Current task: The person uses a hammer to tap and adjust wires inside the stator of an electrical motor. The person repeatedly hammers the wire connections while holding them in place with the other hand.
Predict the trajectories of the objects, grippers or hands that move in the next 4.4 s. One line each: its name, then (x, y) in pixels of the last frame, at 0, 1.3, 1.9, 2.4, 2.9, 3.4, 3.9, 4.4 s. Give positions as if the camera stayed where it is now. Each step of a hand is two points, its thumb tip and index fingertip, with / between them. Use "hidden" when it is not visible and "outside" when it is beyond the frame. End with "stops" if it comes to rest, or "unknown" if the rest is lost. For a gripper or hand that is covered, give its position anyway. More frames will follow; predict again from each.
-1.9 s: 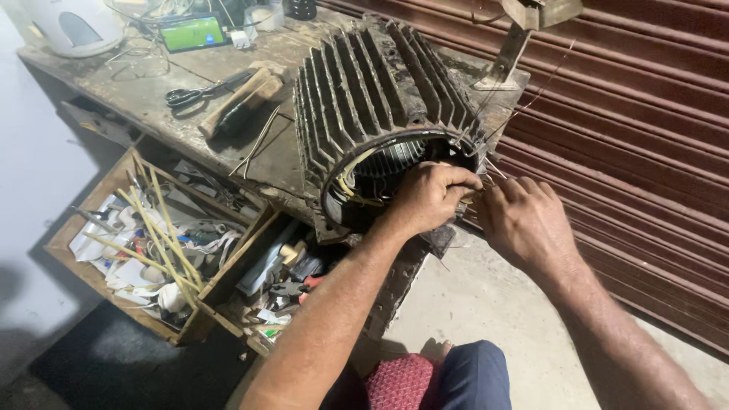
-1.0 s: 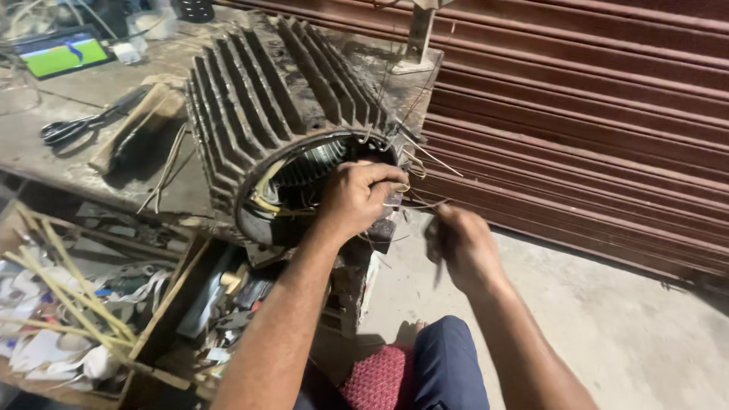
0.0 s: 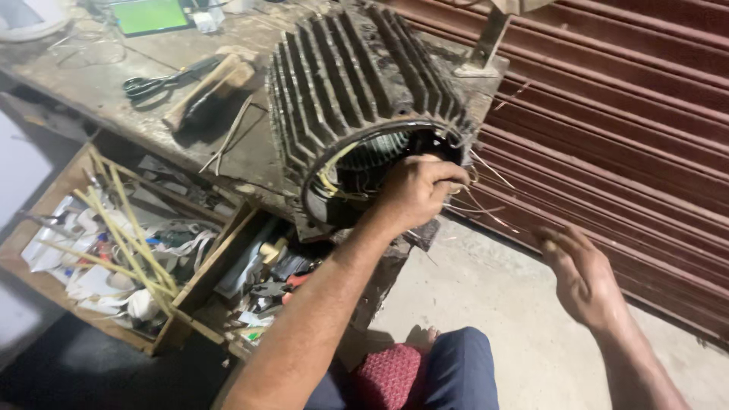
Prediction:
black-handled knife: hidden (513, 299) hidden hidden hidden (568, 355) (550, 352) hidden
copper stator lead wires: (474, 205) (469, 211) (469, 182) (485, 182) (479, 185) (414, 161) (414, 162) (437, 181)
left hand: (451, 180)/(465, 178) (448, 183)/(465, 182) (455, 183)/(460, 176) (461, 179)/(460, 172) (462, 181)/(462, 174) (409, 160)/(416, 157) (405, 162)/(415, 158) (438, 181)/(443, 170)
right hand: (546, 248)/(537, 230) (485, 254)/(477, 254) (478, 204)/(479, 193) (514, 229)/(525, 205) (574, 202)/(569, 189) (565, 344)/(569, 331) (541, 349)/(545, 333) (503, 265)/(498, 240)

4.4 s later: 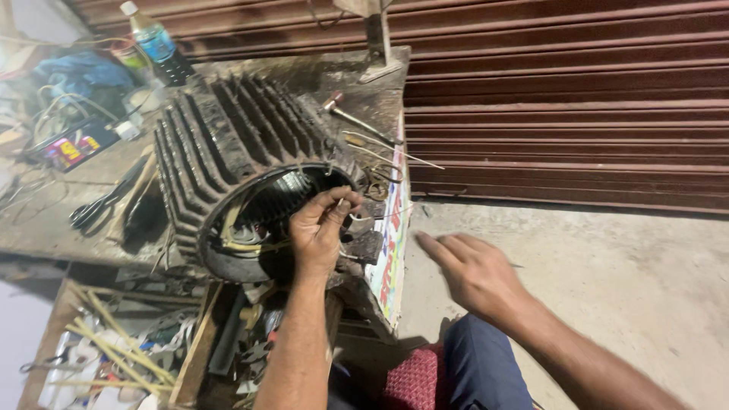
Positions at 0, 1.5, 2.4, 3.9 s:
black-handled knife: hidden (404, 264) (431, 297) (471, 362)
copper stator lead wires: (345, 204) (352, 214) (357, 231) (326, 201)
left hand: (345, 204)/(346, 192) (340, 209)/(351, 203) (334, 217)/(353, 207) (326, 208)/(334, 203)
right hand: (438, 256)/(424, 234) (373, 219)/(355, 221) (392, 250)/(379, 249) (435, 316)/(424, 315)

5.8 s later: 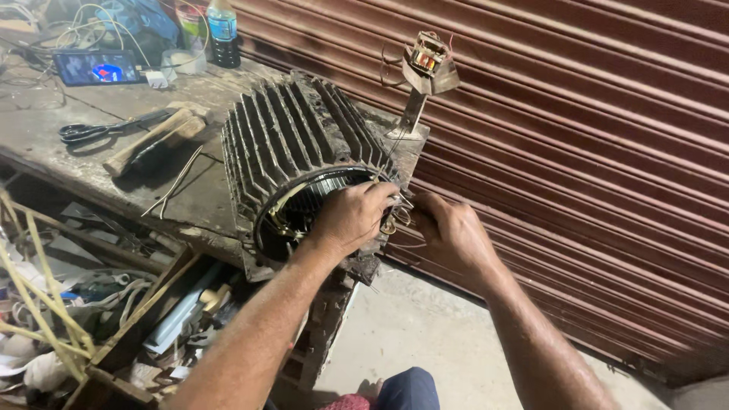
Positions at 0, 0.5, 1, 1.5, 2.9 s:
black-handled knife: hidden (456, 266) (522, 275) (475, 261) hidden
copper stator lead wires: (401, 216) (401, 203) (412, 215) (409, 204) (417, 200)
right hand: (415, 212)/(412, 197) (408, 201)/(405, 190) (479, 227)/(474, 215) (423, 217)/(419, 218) (422, 218)/(425, 212)

